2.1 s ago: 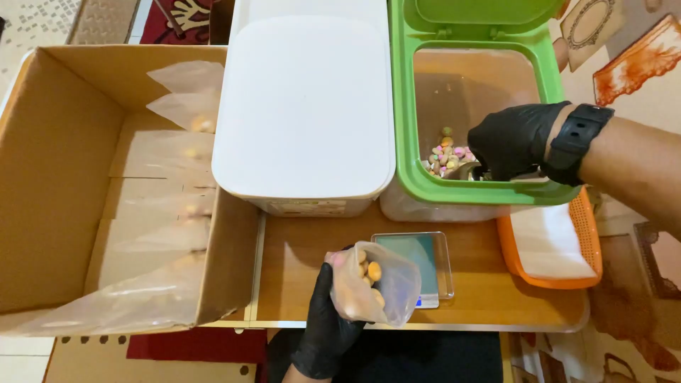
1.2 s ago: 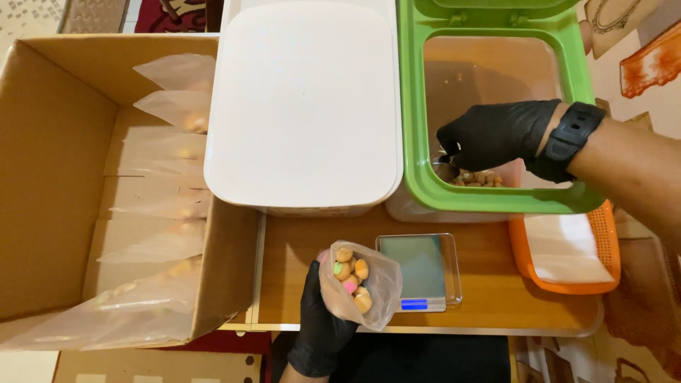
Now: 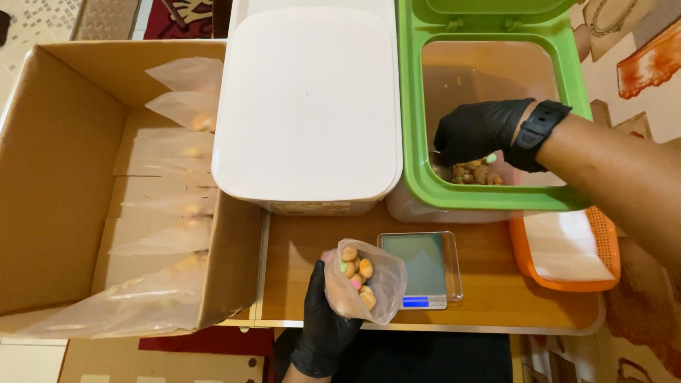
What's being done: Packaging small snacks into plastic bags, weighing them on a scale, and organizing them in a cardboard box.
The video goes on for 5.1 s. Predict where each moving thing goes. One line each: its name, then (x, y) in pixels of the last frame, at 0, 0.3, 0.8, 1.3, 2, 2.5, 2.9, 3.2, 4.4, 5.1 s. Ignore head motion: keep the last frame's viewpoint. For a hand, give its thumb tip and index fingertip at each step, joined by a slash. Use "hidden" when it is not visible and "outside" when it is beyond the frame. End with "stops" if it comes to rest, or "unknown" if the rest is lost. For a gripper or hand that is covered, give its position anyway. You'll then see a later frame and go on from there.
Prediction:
clear plastic bag of colorful snacks: (363, 281) (366, 281) (379, 274) (374, 253) (380, 260) (388, 253) (374, 267) (370, 268) (420, 312) (443, 280)
metal scoop: (439, 165) (452, 152) (467, 114) (455, 189) (469, 204) (503, 127) (470, 146) (468, 154) hidden hidden
left hand: (325, 256)/(354, 247) (328, 254)/(360, 248) (340, 267)/(354, 250) (336, 262)/(345, 237) (339, 264)/(359, 238) (341, 257)/(376, 233) (325, 268)/(358, 243) (324, 270)/(356, 245) (387, 301)/(398, 276) (385, 276)/(371, 250)
right hand: (434, 162)/(457, 163) (467, 134)/(471, 146) (480, 94)/(487, 96) (486, 147)/(517, 164) (507, 161)/(534, 173) (528, 97)/(519, 90) (493, 118)/(530, 125) (521, 132)/(511, 138) (464, 301)/(444, 288) (479, 265)/(474, 260)

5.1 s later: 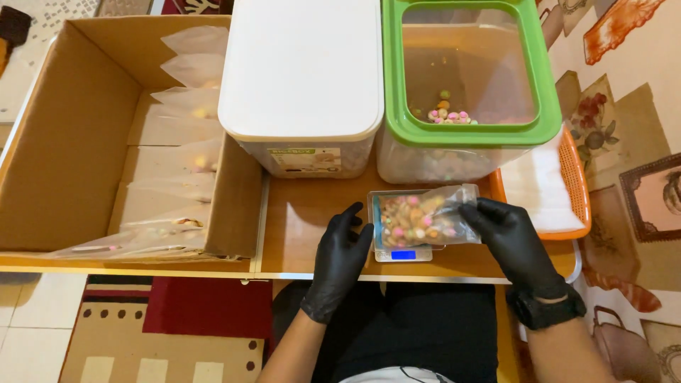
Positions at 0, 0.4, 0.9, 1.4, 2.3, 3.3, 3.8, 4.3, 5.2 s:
clear plastic bag of colorful snacks: (421, 218) (420, 219) (418, 219) (418, 219) (418, 219) (417, 219) (409, 214) (447, 233) (522, 126)
left hand: (372, 226)/(360, 205) (372, 225)/(363, 208) (367, 228)/(357, 210) (366, 234)/(363, 213) (367, 235)/(362, 213) (366, 236)/(363, 215) (375, 225)/(373, 195) (432, 270)/(435, 214) (477, 184)/(494, 133)
right hand: (455, 207)/(452, 206) (453, 210)/(456, 204) (475, 204)/(476, 199) (481, 220)/(483, 200) (474, 215)/(475, 200) (465, 214)/(463, 215) (431, 221)/(429, 203) (513, 205)/(497, 180) (499, 171)/(547, 64)

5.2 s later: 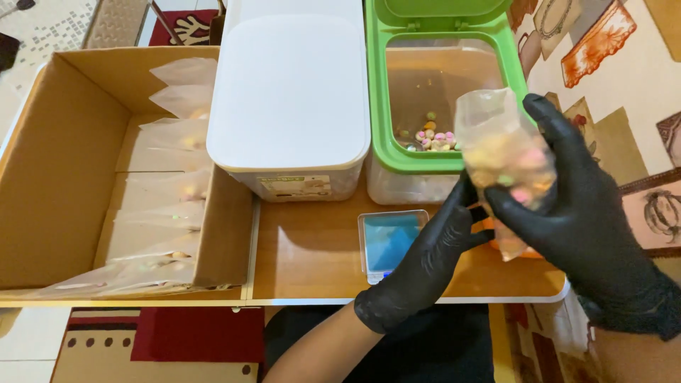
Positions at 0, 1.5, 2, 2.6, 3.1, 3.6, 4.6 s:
clear plastic bag of colorful snacks: (507, 165) (521, 152) (521, 153) (518, 154) (515, 152) (516, 149) (509, 154)
left hand: (466, 219)/(480, 163) (442, 134)/(495, 115) (440, 133)/(490, 112) (441, 136)/(487, 112) (443, 134)/(492, 117) (448, 141)/(485, 113) (522, 196)/(502, 139)
right hand: (487, 202)/(527, 100) (516, 147)/(502, 124) (522, 149)/(531, 98) (515, 151)/(519, 98) (518, 147)/(521, 96) (515, 145)/(520, 95) (493, 183)/(548, 106)

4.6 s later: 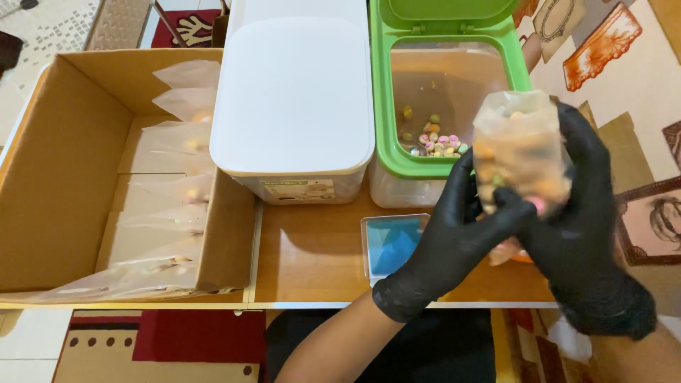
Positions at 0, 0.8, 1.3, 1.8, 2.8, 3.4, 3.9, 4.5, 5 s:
clear plastic bag of colorful snacks: (518, 165) (430, 325) (420, 324) (432, 269) (413, 251) stops
left hand: (530, 206)/(510, 147) (417, 360)/(435, 283) (405, 360)/(427, 297) (366, 254)/(377, 238) (366, 253)/(356, 234) (359, 257)/(355, 234) (362, 257)/(360, 237) (364, 258)/(361, 238) (358, 266)/(362, 249)
right hand: (500, 191)/(558, 115) (489, 282)/(460, 260) (466, 277)/(449, 269) (481, 263)/(479, 247) (455, 243)/(457, 235) (473, 246)/(479, 224) (474, 248)/(477, 226) (469, 246)/(466, 234) (434, 250)/(435, 250)

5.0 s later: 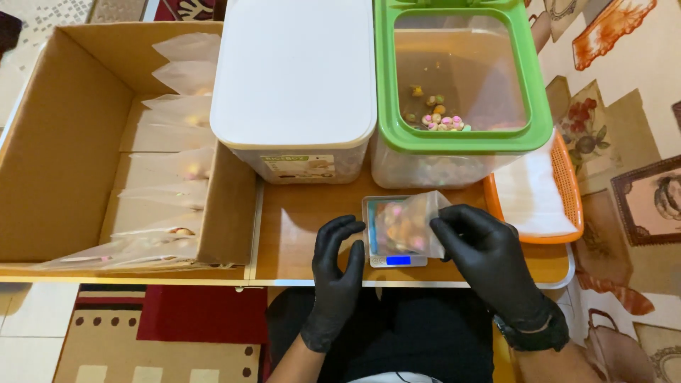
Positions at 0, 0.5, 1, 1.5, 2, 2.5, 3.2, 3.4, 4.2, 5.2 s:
clear plastic bag of colorful snacks: (410, 224) (396, 239) (361, 239) (367, 241) (350, 242) (338, 232) (346, 245) (344, 245) (346, 241) (342, 226)
metal scoop: hidden hidden hidden hidden (431, 111) (419, 117) (424, 132) (423, 131) (428, 125) (426, 123)
left hand: (358, 242)/(362, 225) (367, 224)/(401, 217) (319, 217)/(352, 215) (318, 208)/(346, 206) (309, 213)/(338, 210) (308, 238)/(340, 230) (289, 256)/(310, 252) (288, 256)/(308, 252) (282, 251)/(300, 250) (309, 206)/(330, 211)
right hand: (434, 226)/(435, 226) (430, 226)/(419, 217) (423, 113)/(443, 117) (426, 97)/(415, 104) (444, 106)/(436, 102) (437, 107)/(428, 107) (436, 119)/(426, 128) (432, 124)/(423, 126) (452, 96)/(431, 109) (447, 93)/(428, 102)

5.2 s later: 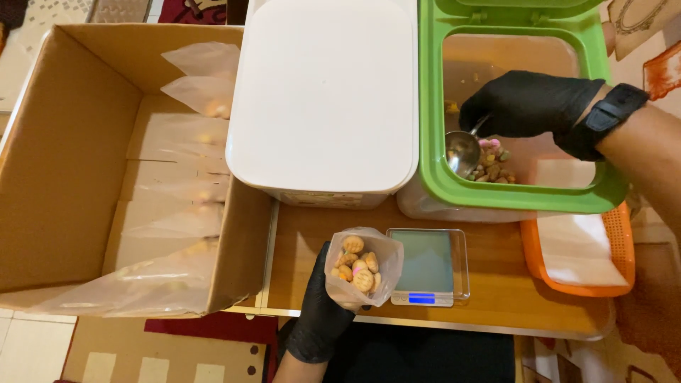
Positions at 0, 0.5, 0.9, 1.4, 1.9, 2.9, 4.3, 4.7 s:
clear plastic bag of colorful snacks: (363, 268) (365, 274) (371, 273) (392, 254) (395, 252) (408, 283) (445, 263) (446, 264)
metal scoop: (461, 152) (471, 145) (486, 119) (478, 178) (530, 114) (488, 184) hidden hidden
left hand: (329, 250)/(351, 254) (370, 279)/(369, 255) (332, 250)/(368, 243) (344, 245)/(370, 231) (350, 244)/(385, 232) (368, 268)/(391, 252) (396, 280)/(376, 247) (389, 277)/(363, 238)
right hand: (490, 122)/(465, 129) (511, 111)/(486, 115) (534, 88)/(514, 79) (532, 123)/(508, 120) (643, 78)/(619, 61) (522, 163)/(519, 159) (486, 255)/(487, 247) (515, 259)/(517, 239)

